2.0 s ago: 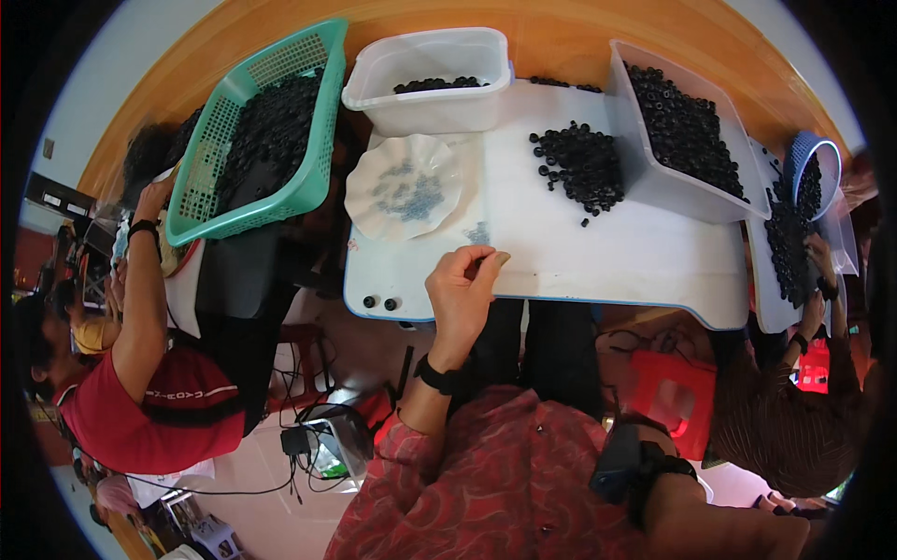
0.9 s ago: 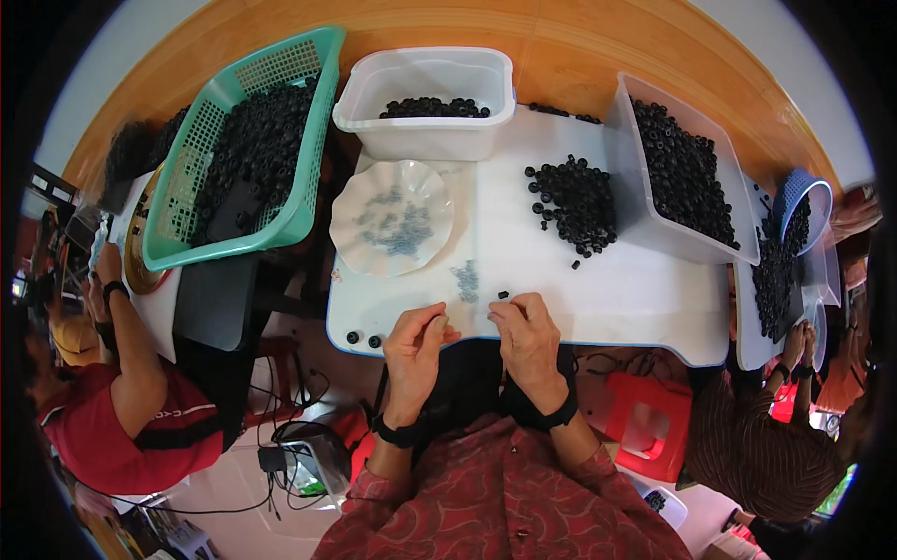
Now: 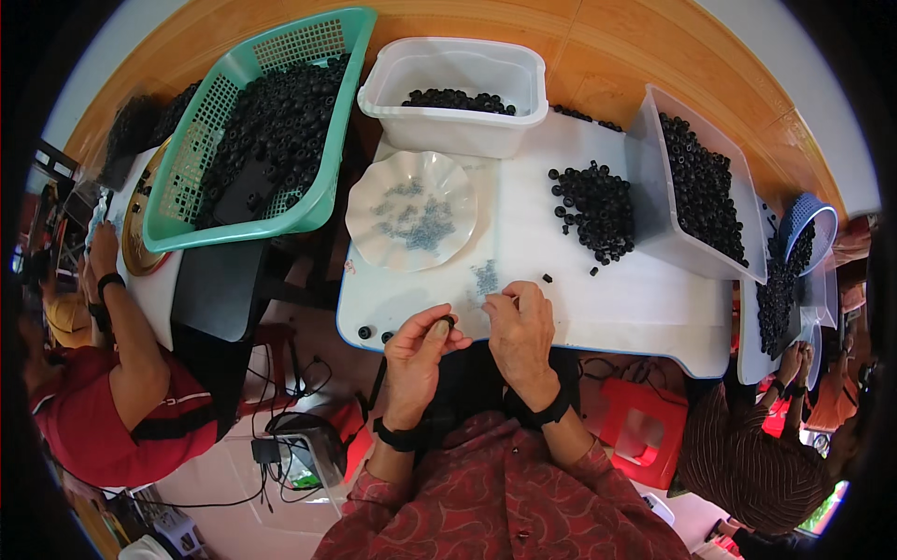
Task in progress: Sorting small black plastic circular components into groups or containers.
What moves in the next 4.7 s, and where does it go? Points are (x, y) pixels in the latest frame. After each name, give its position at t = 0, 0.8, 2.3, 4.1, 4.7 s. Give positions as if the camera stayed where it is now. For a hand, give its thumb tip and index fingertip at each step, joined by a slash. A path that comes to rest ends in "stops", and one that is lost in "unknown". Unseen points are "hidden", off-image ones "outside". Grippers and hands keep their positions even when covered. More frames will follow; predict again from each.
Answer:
black plastic ring cap: (448, 322) (450, 326) (474, 343) (477, 340) (483, 340)
left hand: (441, 325)/(447, 306) (445, 328)/(452, 310) (459, 343)/(472, 325) (468, 337)/(482, 322) (475, 340)/(488, 324)
right hand: (495, 308)/(493, 299) (524, 300)/(516, 295) (506, 350)/(503, 340) (598, 317)/(591, 307) (561, 267)/(555, 246)

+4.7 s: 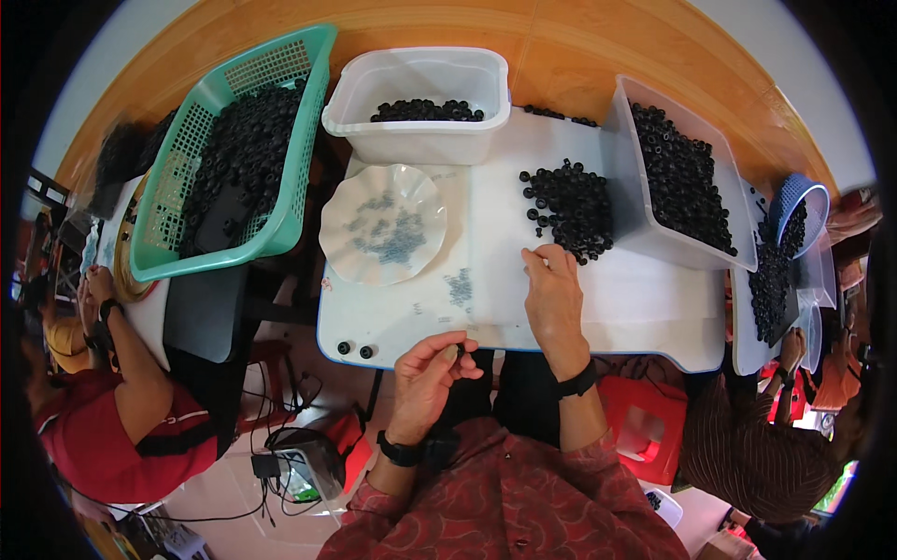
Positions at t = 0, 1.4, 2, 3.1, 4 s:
black plastic ring cap: (460, 350) (479, 346) stops
left hand: (451, 350)/(464, 334) (466, 347)/(481, 328) (473, 352)/(488, 335) (469, 346)/(484, 329) (465, 351)/(484, 334)
right hand: (537, 271)/(530, 250) (509, 342)/(506, 330) (501, 346)/(499, 325) (497, 349)/(490, 334) (499, 356)/(496, 341)

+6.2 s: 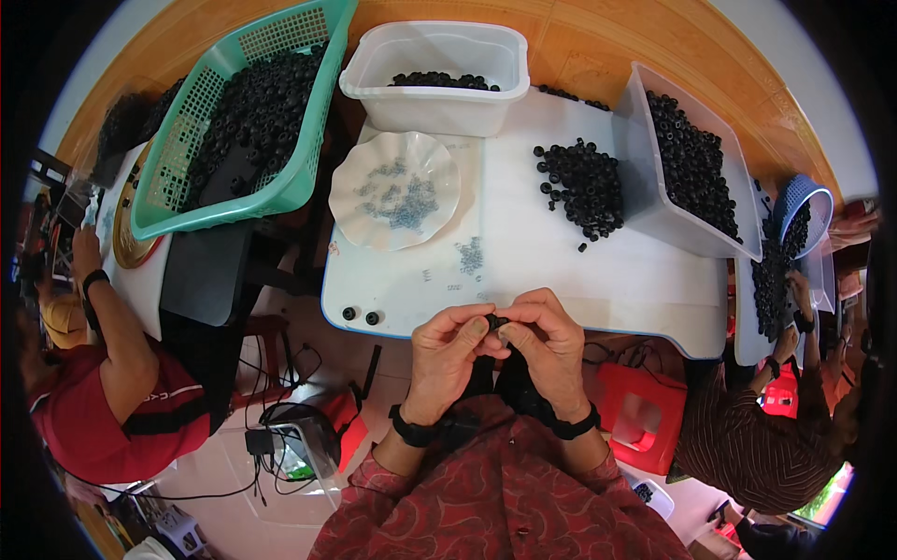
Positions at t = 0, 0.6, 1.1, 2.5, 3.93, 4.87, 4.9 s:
left hand: (478, 320)/(489, 305) (472, 320)/(482, 301) (472, 323)/(484, 309) (484, 331)/(482, 314) (472, 336)/(484, 320) (465, 341)/(484, 318) (463, 339)/(483, 317)
right hand: (506, 326)/(504, 313) (502, 324)/(503, 312) (503, 327)/(504, 316) (490, 340)/(494, 329) (463, 352)/(479, 307) (454, 359)/(481, 296) (454, 362)/(482, 296)

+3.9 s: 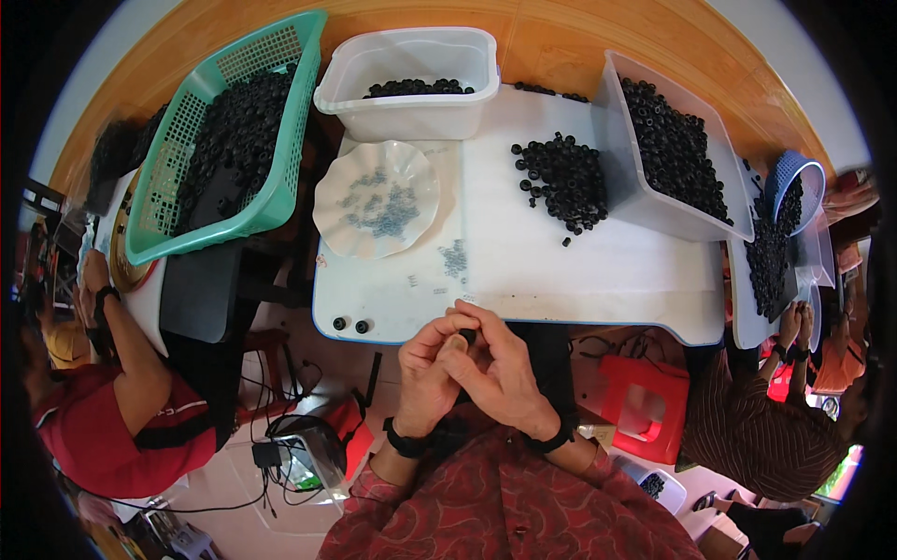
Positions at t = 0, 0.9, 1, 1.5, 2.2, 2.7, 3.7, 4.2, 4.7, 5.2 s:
black plastic ring cap: (467, 336) (463, 334) (464, 334) (473, 327) (506, 324) hidden hidden hidden hidden hidden
left hand: (458, 337)/(470, 321) (450, 342)/(468, 319) (448, 341)/(468, 318) (467, 335)/(469, 315) (514, 336)/(510, 308) (480, 210)/(483, 207) (396, 284)/(389, 278) (407, 281)/(403, 280) (534, 296)/(533, 278) (568, 271)/(566, 257)
right hand: (450, 354)/(464, 309) (442, 361)/(464, 297) (441, 364)/(465, 297) (486, 335)/(478, 307) (525, 322)/(516, 316) (546, 287)/(548, 281) (541, 289)/(541, 282) (538, 294)/(540, 287) (551, 305)/(552, 294) (584, 285)/(587, 277)

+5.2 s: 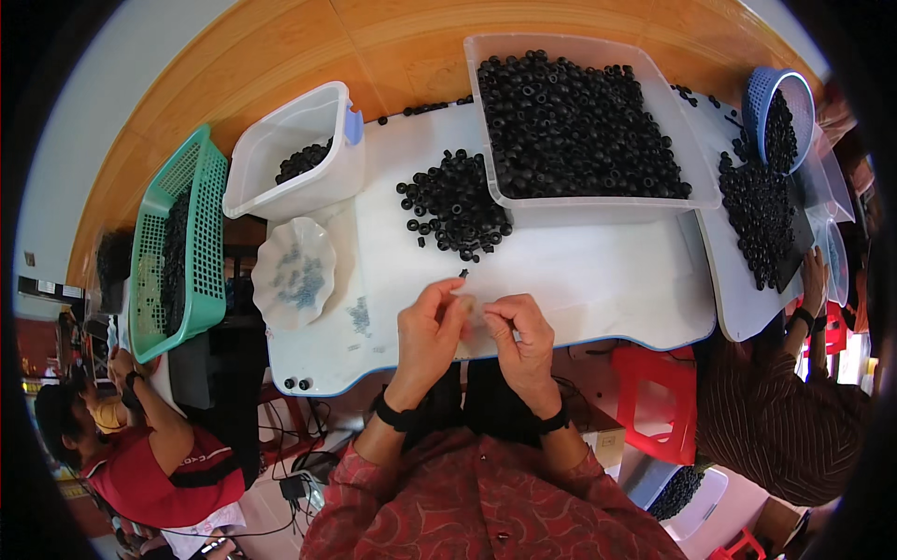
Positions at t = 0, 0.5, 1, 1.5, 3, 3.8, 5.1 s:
black plastic ring cap: hidden (460, 267) (457, 275) (447, 286) (428, 348) (418, 363) (418, 360)
left hand: (471, 304)/(471, 288) (470, 278)/(460, 261) (470, 278)/(457, 266) (453, 295)/(447, 277) (417, 350)/(427, 334) (407, 361)/(421, 348) (407, 359)/(421, 346)
right hand: (491, 316)/(492, 308) (496, 309)/(498, 304) (499, 306)/(499, 300) (500, 306)/(502, 299) (441, 353)/(439, 346) (430, 363)/(429, 362) (477, 310)/(460, 288)

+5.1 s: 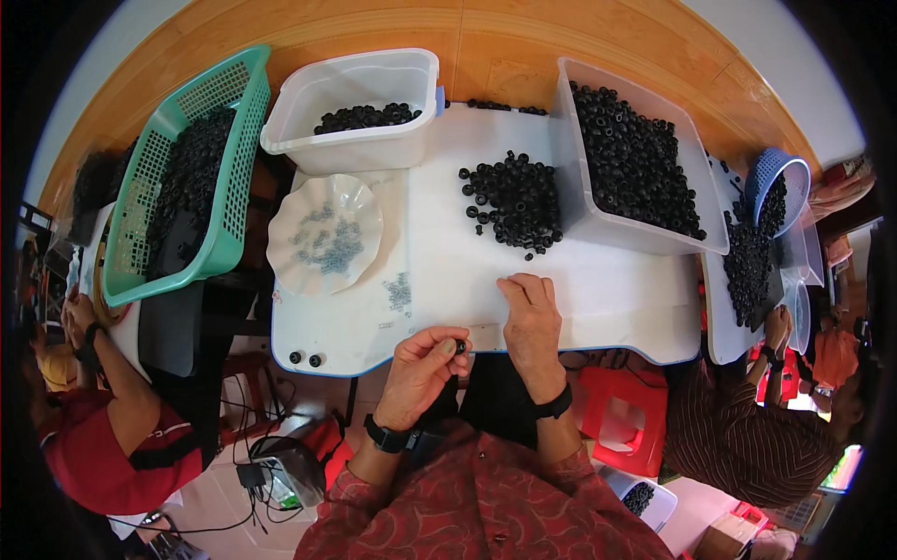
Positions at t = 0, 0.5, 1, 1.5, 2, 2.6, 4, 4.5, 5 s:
small black plastic insert: hidden (501, 314) (496, 326) (491, 332) (486, 340) (477, 343) stops
right hand: (514, 305)/(504, 281) (506, 318)/(498, 299) (499, 330)/(494, 312) (497, 338)/(489, 319) (491, 345)/(483, 329) (481, 348)/(475, 332) (481, 343)/(474, 333) (478, 347)/(470, 333) (475, 348)/(471, 335)

